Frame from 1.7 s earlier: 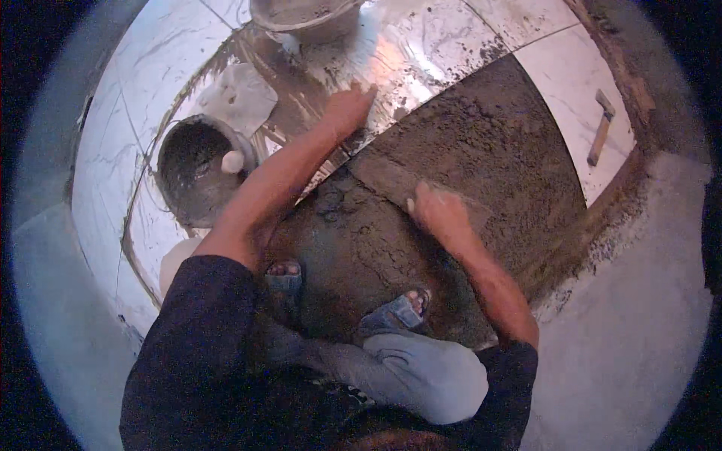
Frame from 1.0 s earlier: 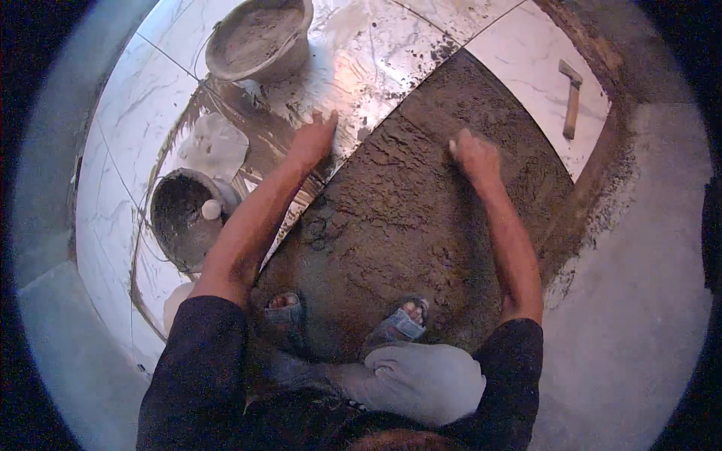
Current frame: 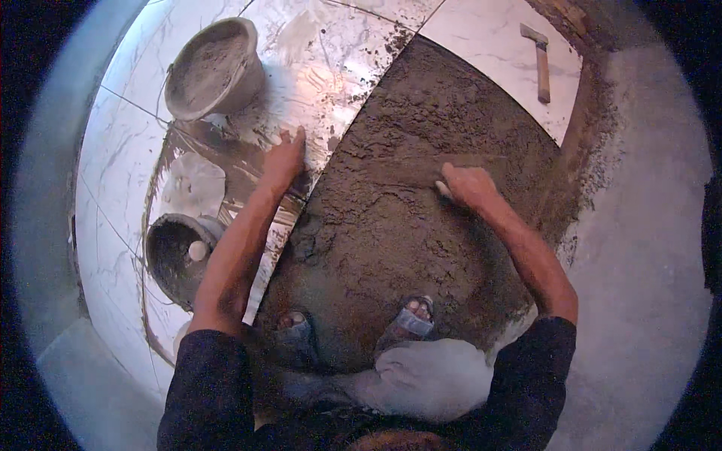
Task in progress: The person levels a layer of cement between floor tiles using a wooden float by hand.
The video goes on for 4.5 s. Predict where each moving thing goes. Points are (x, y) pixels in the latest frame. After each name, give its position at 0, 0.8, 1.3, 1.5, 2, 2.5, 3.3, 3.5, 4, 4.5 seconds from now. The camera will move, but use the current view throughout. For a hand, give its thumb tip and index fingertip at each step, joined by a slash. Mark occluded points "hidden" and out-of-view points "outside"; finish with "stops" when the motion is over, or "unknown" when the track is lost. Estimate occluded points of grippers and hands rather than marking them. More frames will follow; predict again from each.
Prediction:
wooden float: (442, 171) (462, 221) (488, 150) (525, 195) (492, 158) (478, 142) (427, 108) (494, 139) (453, 115) (488, 133)
right hand: (444, 174)/(455, 166) (452, 226)/(466, 220) (492, 150)/(506, 155) (537, 189)/(526, 198) (506, 151)/(498, 163) (496, 139)/(486, 151) (433, 98)/(438, 109) (491, 131)/(496, 137) (460, 100)/(456, 111) (485, 120)/(492, 124)

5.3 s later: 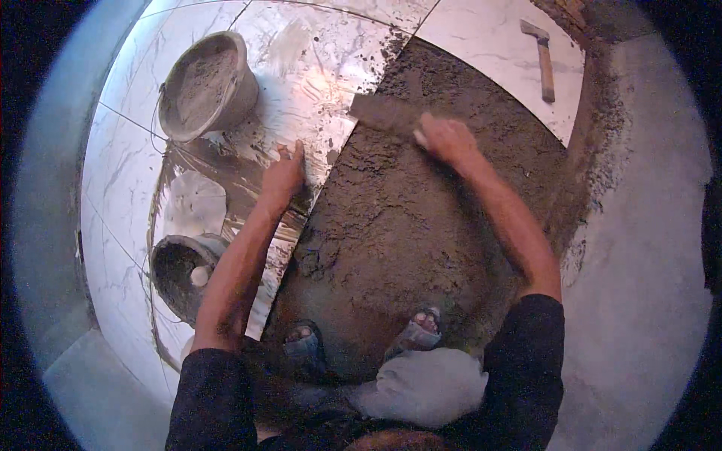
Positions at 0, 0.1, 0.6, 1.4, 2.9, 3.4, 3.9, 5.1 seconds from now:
wooden float: (417, 123) (421, 106) (408, 82) (461, 92) (440, 99) (487, 104) (487, 109) (492, 141)
right hand: (419, 129)/(432, 122) (425, 110)/(438, 105) (406, 84)/(421, 85) (455, 79)/(467, 83) (435, 80)/(451, 88) (475, 94)/(488, 89) (487, 99)/(498, 98) (491, 140)/(504, 142)

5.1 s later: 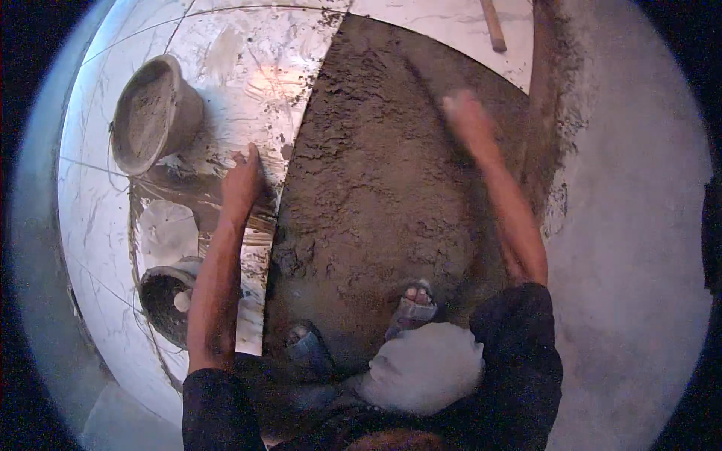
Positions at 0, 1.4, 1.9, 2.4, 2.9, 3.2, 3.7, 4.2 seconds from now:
wooden float: (447, 101) (413, 64) (448, 82) (491, 93) (405, 44) (405, 38) (433, 51) (403, 45)
right hand: (445, 100)/(460, 100) (413, 50)/(428, 45) (456, 67)/(464, 64) (492, 82)/(502, 80) (404, 32)/(415, 30) (405, 23)/(412, 21) (438, 34)/(447, 36) (406, 31)/(417, 31)

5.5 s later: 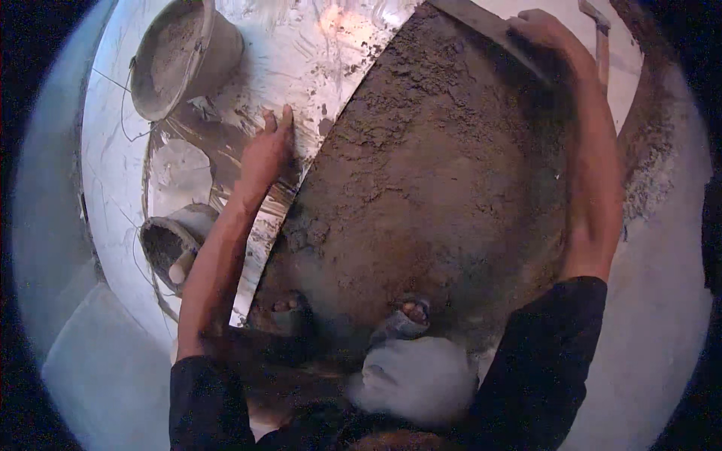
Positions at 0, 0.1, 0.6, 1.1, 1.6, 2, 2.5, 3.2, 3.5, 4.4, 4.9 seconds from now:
wooden float: (501, 37) (513, 46) (522, 50) (424, 60) (413, 55) (407, 75) (426, 56) (423, 57) (414, 58) (407, 72) (407, 81)
right hand: (521, 23)/(525, 22) (528, 30)/(534, 30) (526, 26)/(528, 36) (430, 27)/(423, 35) (406, 24)/(401, 29) (407, 36)/(401, 44) (413, 26)/(404, 36) (415, 23)/(405, 31) (421, 21)/(411, 33) (406, 44)/(400, 56) (406, 49)/(400, 61)

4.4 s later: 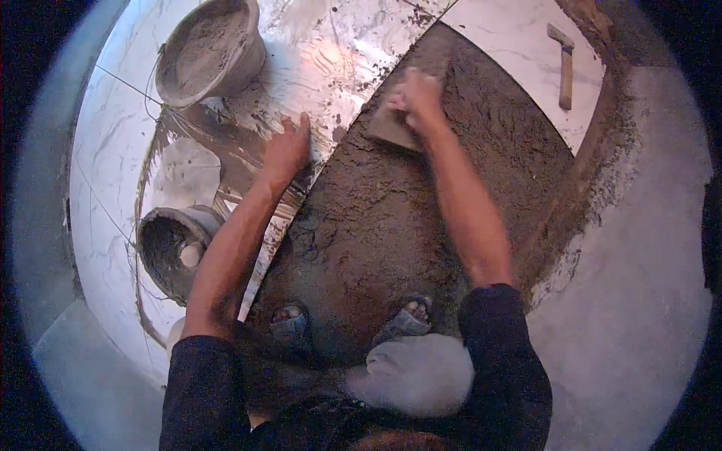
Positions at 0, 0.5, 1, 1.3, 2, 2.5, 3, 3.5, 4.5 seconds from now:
wooden float: (410, 92) (408, 101) (367, 166) (344, 229) (349, 182) (360, 181) (390, 155) (445, 123) (405, 231)
left hand: (298, 139)/(303, 112) (301, 139)/(312, 110) (307, 136)/(312, 110) (303, 136)/(308, 112) (324, 126)/(325, 124) (326, 124)/(323, 116) (321, 123)/(319, 115) (315, 124)/(316, 123) (306, 131)/(314, 106)
right hand: (410, 68)/(404, 79) (409, 74)/(402, 84) (375, 140)/(368, 159) (343, 219)/(342, 230) (353, 167)/(352, 177) (354, 173)/(353, 184) (361, 146)/(363, 157) (453, 109)/(446, 122) (419, 236)/(429, 225)

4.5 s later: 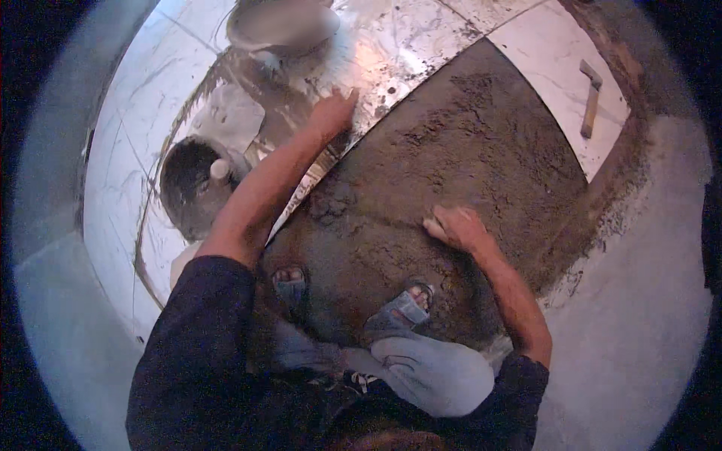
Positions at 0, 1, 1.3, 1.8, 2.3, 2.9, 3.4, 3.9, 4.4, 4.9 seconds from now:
wooden float: (420, 214) (446, 177) (464, 177) (447, 173) (520, 135) (492, 108) (489, 120) (513, 138) (501, 138) (469, 153)
right hand: (433, 220)/(443, 213) (449, 178)/(454, 178) (459, 180)/(473, 180) (446, 170)/(461, 171) (516, 120)/(522, 128) (488, 101)/(494, 110) (491, 105)/(484, 117) (504, 120)/(497, 130) (494, 131)/(501, 139) (478, 143)/(482, 151)

